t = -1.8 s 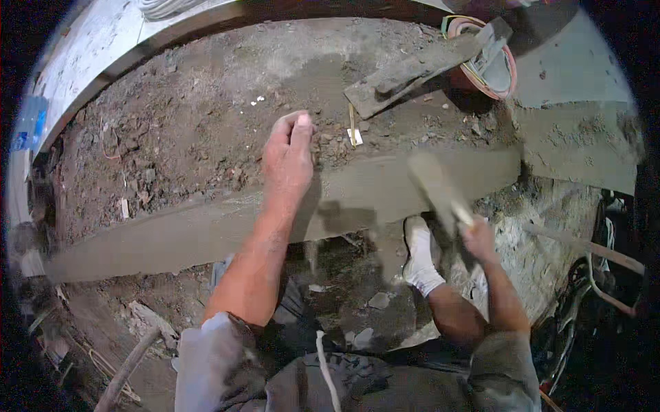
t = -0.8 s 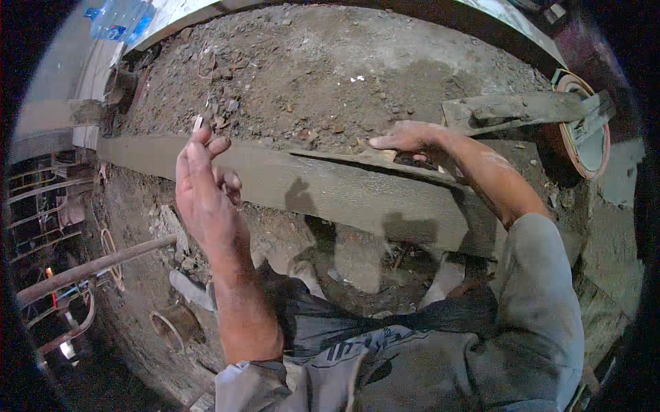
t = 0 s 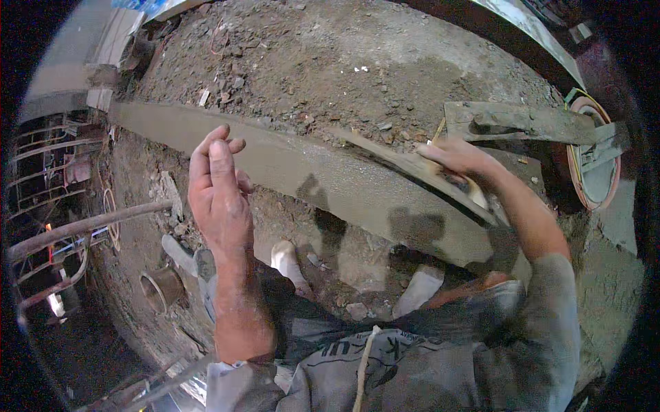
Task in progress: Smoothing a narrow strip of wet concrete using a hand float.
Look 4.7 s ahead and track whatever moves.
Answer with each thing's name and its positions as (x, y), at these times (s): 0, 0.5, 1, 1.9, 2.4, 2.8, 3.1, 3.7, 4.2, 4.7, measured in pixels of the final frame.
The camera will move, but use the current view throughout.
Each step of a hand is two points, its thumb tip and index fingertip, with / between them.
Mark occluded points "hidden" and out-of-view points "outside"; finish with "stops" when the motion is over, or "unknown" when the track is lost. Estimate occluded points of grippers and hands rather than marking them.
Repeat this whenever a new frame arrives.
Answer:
hand float with light wooden handle: (425, 175) (406, 170) (511, 205) (482, 211) (448, 168) (362, 164) (454, 229) (399, 152) (525, 236) (427, 167)
left hand: (217, 142)/(226, 130) (261, 174)/(259, 154) (297, 137)/(290, 124) (273, 165)/(270, 142) (289, 165)/(283, 145) (305, 169)/(298, 148) (330, 134)/(322, 118) (271, 172)/(266, 148) (324, 148)/(317, 130) (300, 156)/(294, 138)
right hand: (428, 150)/(439, 159) (398, 148)/(413, 157) (519, 191)/(524, 202) (490, 195)/(504, 206) (447, 145)/(452, 155) (366, 162)/(380, 150) (472, 241)/(476, 224) (401, 126)/(415, 140) (529, 222)/(548, 238) (434, 155)/(445, 153)

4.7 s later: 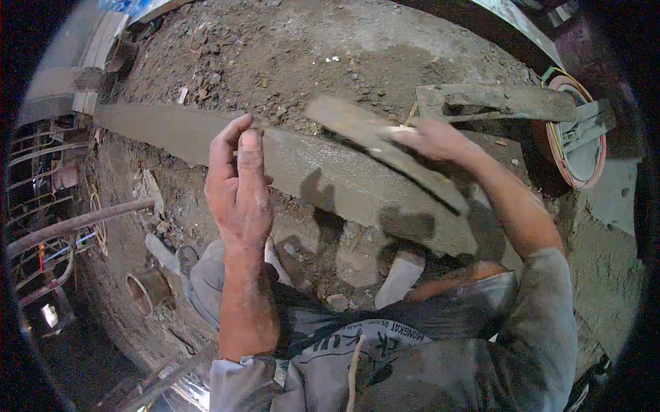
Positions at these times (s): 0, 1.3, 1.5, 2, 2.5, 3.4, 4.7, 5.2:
hand float with light wooden handle: (392, 149) (386, 155) (464, 192) (516, 200) (527, 229) (491, 252) (362, 235) (412, 270)
left hand: (247, 133)/(245, 120) (257, 134)/(260, 119) (294, 114)/(295, 105) (354, 108)/(349, 103) (369, 111)/(362, 105) (347, 111)/(351, 109) (343, 132)/(355, 130) (364, 139)/(373, 139)
right hand: (397, 136)/(410, 135) (379, 132)/(401, 147) (467, 179)/(482, 190) (520, 184)/(530, 194) (536, 222)/(543, 220) (497, 246)/(503, 250) (346, 260)/(355, 250) (394, 280)/(412, 288)

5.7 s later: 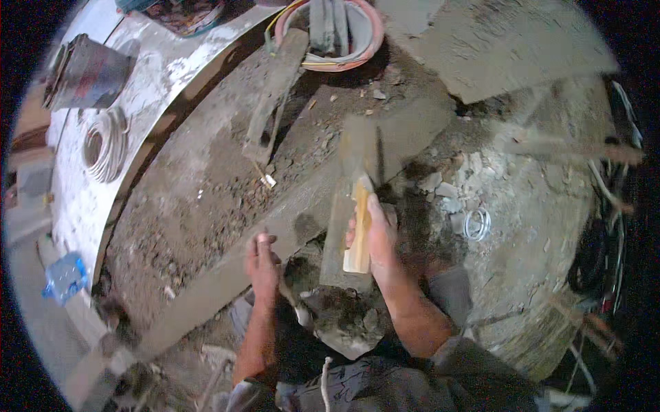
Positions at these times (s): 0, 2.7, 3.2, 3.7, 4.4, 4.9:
hand float with light wooden handle: (353, 204) (377, 130) (275, 217) (364, 129) (249, 204) (370, 122)
left hand: (258, 233)/(263, 230) (245, 151)/(246, 151) (252, 165)/(255, 165) (261, 88)/(265, 82) (298, 94)/(307, 89) (283, 84)/(289, 81)
right hand: (375, 195)/(362, 209) (355, 120)/(365, 135) (263, 210)/(262, 207) (344, 112)/(356, 128) (255, 173)/(259, 185) (355, 112)/(366, 121)

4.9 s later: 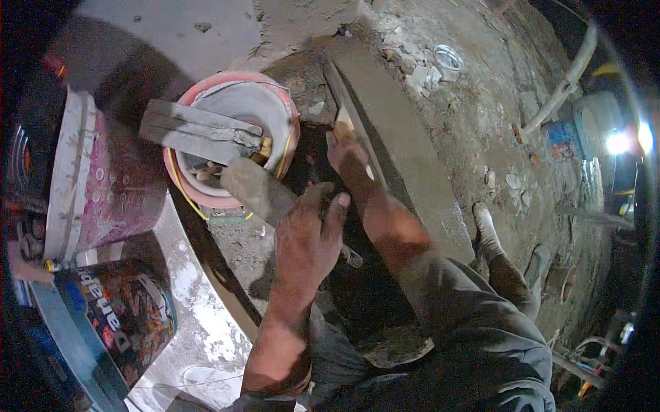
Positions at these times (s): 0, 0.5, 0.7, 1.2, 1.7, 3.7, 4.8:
hand float with light wooden handle: (351, 126) (436, 254) (423, 295) (385, 184) (435, 304) (429, 282) (395, 132)
left hand: (348, 196)/(337, 188) (388, 182)/(373, 173) (391, 192)/(378, 179) (356, 180)/(345, 177) (413, 171)/(402, 167) (391, 170)/(383, 170) (389, 162)/(382, 163)
right hand: (335, 138)/(346, 130) (412, 270)/(418, 273) (404, 301)/(410, 307) (358, 186)/(370, 183) (410, 315)/(410, 313) (410, 289)/(414, 293) (406, 136)/(420, 139)

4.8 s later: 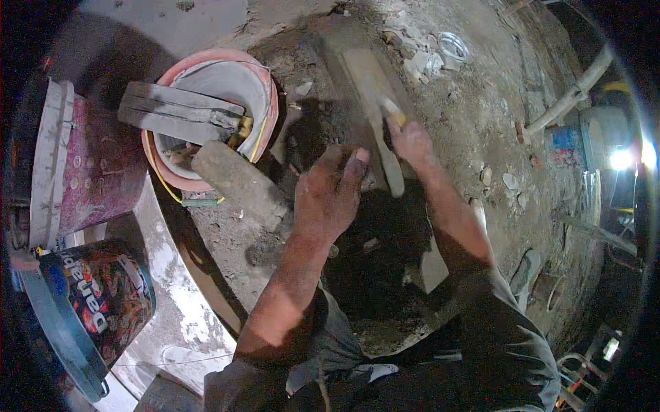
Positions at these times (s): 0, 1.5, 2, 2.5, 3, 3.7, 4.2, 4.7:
hand float with light wooden handle: (379, 118) (413, 170) (373, 102) (459, 209) (423, 197) (367, 199) (365, 209) (432, 259)
left hand: (359, 154)/(353, 153) (360, 145)/(351, 147) (357, 151)/(348, 153) (340, 141)/(334, 144) (341, 144)/(337, 149) (364, 143)/(356, 146) (331, 144)/(330, 155) (373, 146)/(365, 156)
right hand: (391, 124)/(407, 128) (423, 180)/(435, 182) (379, 107)/(393, 104) (464, 224)/(472, 223) (433, 215)/(444, 214) (356, 215)/(360, 208) (364, 234)/(375, 227) (412, 299)/(424, 287)

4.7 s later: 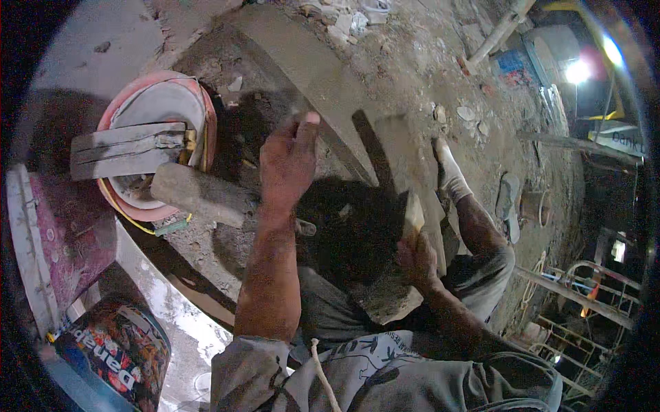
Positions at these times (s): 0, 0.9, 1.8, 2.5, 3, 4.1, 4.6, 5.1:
hand float with light wooden handle: (412, 206) (379, 165) (396, 140) (399, 150) (351, 34) (386, 94) (323, 53) (380, 100)
left hand: (314, 115)/(311, 127) (309, 111)/(306, 118) (317, 110)/(312, 115) (329, 145)/(317, 148) (359, 170)/(343, 174) (405, 154)/(384, 161) (399, 187)/(383, 196) (414, 150)/(393, 155)
right hand: (406, 251)/(413, 235) (386, 198)/(402, 186) (397, 161)/(405, 160) (409, 168)/(408, 154) (360, 23)/(353, 34) (396, 87)/(398, 108) (320, 33)/(323, 50) (391, 92)/(389, 107)

